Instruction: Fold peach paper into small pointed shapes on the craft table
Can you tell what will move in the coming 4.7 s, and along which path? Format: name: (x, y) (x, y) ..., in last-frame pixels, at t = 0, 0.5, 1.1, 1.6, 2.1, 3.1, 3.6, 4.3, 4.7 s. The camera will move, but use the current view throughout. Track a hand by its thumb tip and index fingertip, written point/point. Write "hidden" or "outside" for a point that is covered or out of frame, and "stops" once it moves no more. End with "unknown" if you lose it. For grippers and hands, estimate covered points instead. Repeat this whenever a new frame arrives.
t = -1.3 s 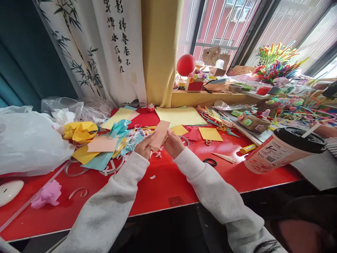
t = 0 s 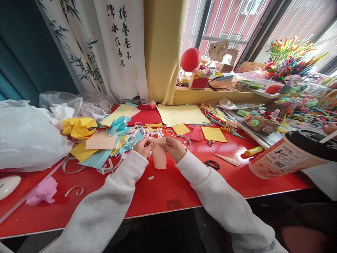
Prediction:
peach paper square: (159, 153) (160, 152) (166, 146) (159, 153) (171, 148) (161, 153) (163, 153) (167, 153) (169, 159)
left hand: (157, 141)/(153, 146) (161, 144)/(157, 147) (168, 150)/(162, 155) (155, 140)/(154, 147) (166, 151)/(163, 157) (161, 147)/(159, 138) (158, 142)/(159, 139) (158, 146)/(166, 142) (168, 151)/(162, 146)
right hand: (160, 143)/(165, 147) (162, 140)/(169, 145) (169, 134)/(168, 137) (160, 141)/(162, 143) (174, 129)/(177, 134) (162, 141)/(171, 149) (168, 141)/(167, 139) (171, 134)/(172, 140) (167, 142)/(167, 143)

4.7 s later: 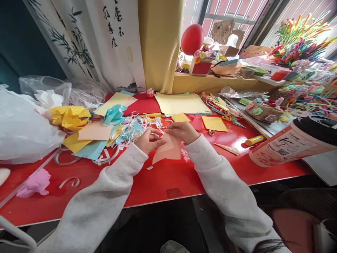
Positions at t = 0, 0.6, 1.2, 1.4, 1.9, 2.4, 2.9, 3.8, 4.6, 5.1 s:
peach paper square: (168, 148) (166, 154) (167, 155) (167, 155) (165, 156) (164, 157) (165, 158) (164, 157) (165, 158) (167, 150)
left hand: (167, 140)/(161, 135) (166, 144)/(165, 143) (167, 146)/(164, 149) (168, 146)/(164, 148) (168, 147)/(164, 148) (167, 148)/(163, 149) (168, 148)/(165, 149) (168, 149)/(163, 149) (166, 149)/(164, 150) (167, 144)/(164, 148)
right hand: (166, 131)/(166, 132) (162, 136)/(163, 138) (161, 137)/(166, 140) (162, 136)/(167, 140) (162, 139)/(163, 138) (162, 142)/(163, 141) (161, 139)/(167, 143) (162, 141)/(163, 140) (162, 141)/(164, 143) (167, 131)/(168, 134)

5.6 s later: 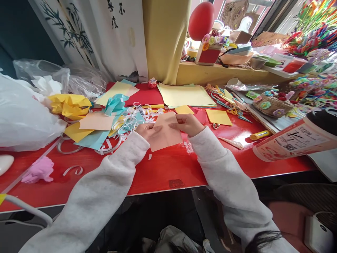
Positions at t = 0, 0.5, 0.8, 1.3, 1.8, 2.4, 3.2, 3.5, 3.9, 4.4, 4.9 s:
peach paper square: (165, 132) (162, 136) (162, 137) (163, 139) (162, 142) (164, 142) (160, 142) (161, 142) (163, 145) (163, 132) (160, 131)
left hand: (164, 125)/(164, 126) (161, 123)/(161, 124) (162, 125)/(162, 126) (163, 128)/(162, 133) (161, 124)/(160, 126) (162, 124)/(160, 127) (159, 123)/(156, 126) (160, 123)/(157, 126) (165, 127)/(162, 128) (160, 118)/(156, 115) (162, 124)/(161, 119)
right hand: (169, 125)/(167, 122) (168, 128)/(158, 120) (166, 125)/(161, 116) (164, 129)/(174, 134) (163, 135)/(171, 136) (164, 136)/(170, 136) (163, 136)/(174, 140) (167, 134)/(179, 139) (165, 134)/(171, 137) (170, 123)/(175, 125) (170, 125)/(166, 119)

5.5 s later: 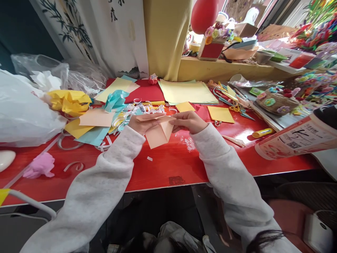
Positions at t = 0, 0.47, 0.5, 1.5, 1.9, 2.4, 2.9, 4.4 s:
peach paper square: (157, 131) (158, 133) (158, 133) (163, 134) (163, 133) (162, 133) (161, 133) (169, 134)
left hand: (162, 120)/(163, 115) (162, 124)/(163, 121) (162, 124)/(163, 121) (166, 126)/(165, 124) (167, 122)/(167, 117) (165, 122)/(165, 116) (165, 122)/(166, 116) (169, 134)/(168, 133)

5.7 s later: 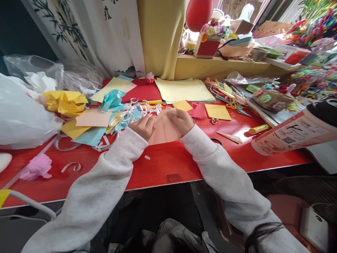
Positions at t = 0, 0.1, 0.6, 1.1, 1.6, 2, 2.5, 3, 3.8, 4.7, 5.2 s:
peach paper square: (164, 129) (163, 128) (162, 127) (160, 119) (160, 122) (160, 124) (158, 127) (158, 131) (159, 132) (169, 131) (172, 133)
left hand: (155, 120)/(156, 117) (150, 115)/(151, 118) (158, 117)/(155, 119) (153, 108)/(161, 103) (161, 118)/(155, 118) (161, 123)/(156, 124) (160, 119)/(153, 122) (159, 116)/(155, 117) (156, 115)/(152, 118) (167, 127)/(161, 130) (163, 120)/(158, 127)
right hand: (168, 113)/(170, 117) (168, 112)/(171, 118) (167, 113)/(167, 112) (167, 112)/(167, 116) (161, 116)/(159, 119) (161, 117)/(162, 119) (161, 117)/(164, 121) (161, 116)/(164, 120) (162, 116)/(164, 119) (171, 109)/(173, 113) (168, 110)/(171, 115)

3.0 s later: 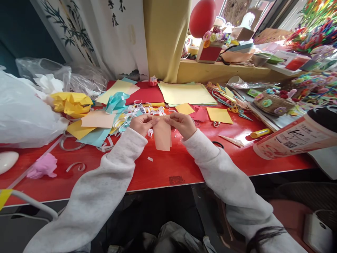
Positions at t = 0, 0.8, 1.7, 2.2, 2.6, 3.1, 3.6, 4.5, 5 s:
peach paper square: (162, 134) (163, 135) (172, 133) (175, 135) (179, 129) (179, 124) (165, 128) (165, 126) (166, 133)
left hand: (163, 118)/(158, 120) (160, 118)/(156, 120) (170, 130)/(165, 132) (167, 123)/(162, 130) (172, 133)/(164, 136) (174, 135)/(169, 142) (165, 124)/(161, 121) (162, 117)/(163, 117) (165, 121)/(162, 126)
right hand: (166, 119)/(167, 122) (167, 118)/(167, 122) (174, 112)/(176, 116) (171, 113)/(174, 118) (177, 110)/(179, 114) (184, 104)/(186, 108) (170, 114)/(170, 112) (172, 116)/(180, 122) (171, 120)/(169, 121)

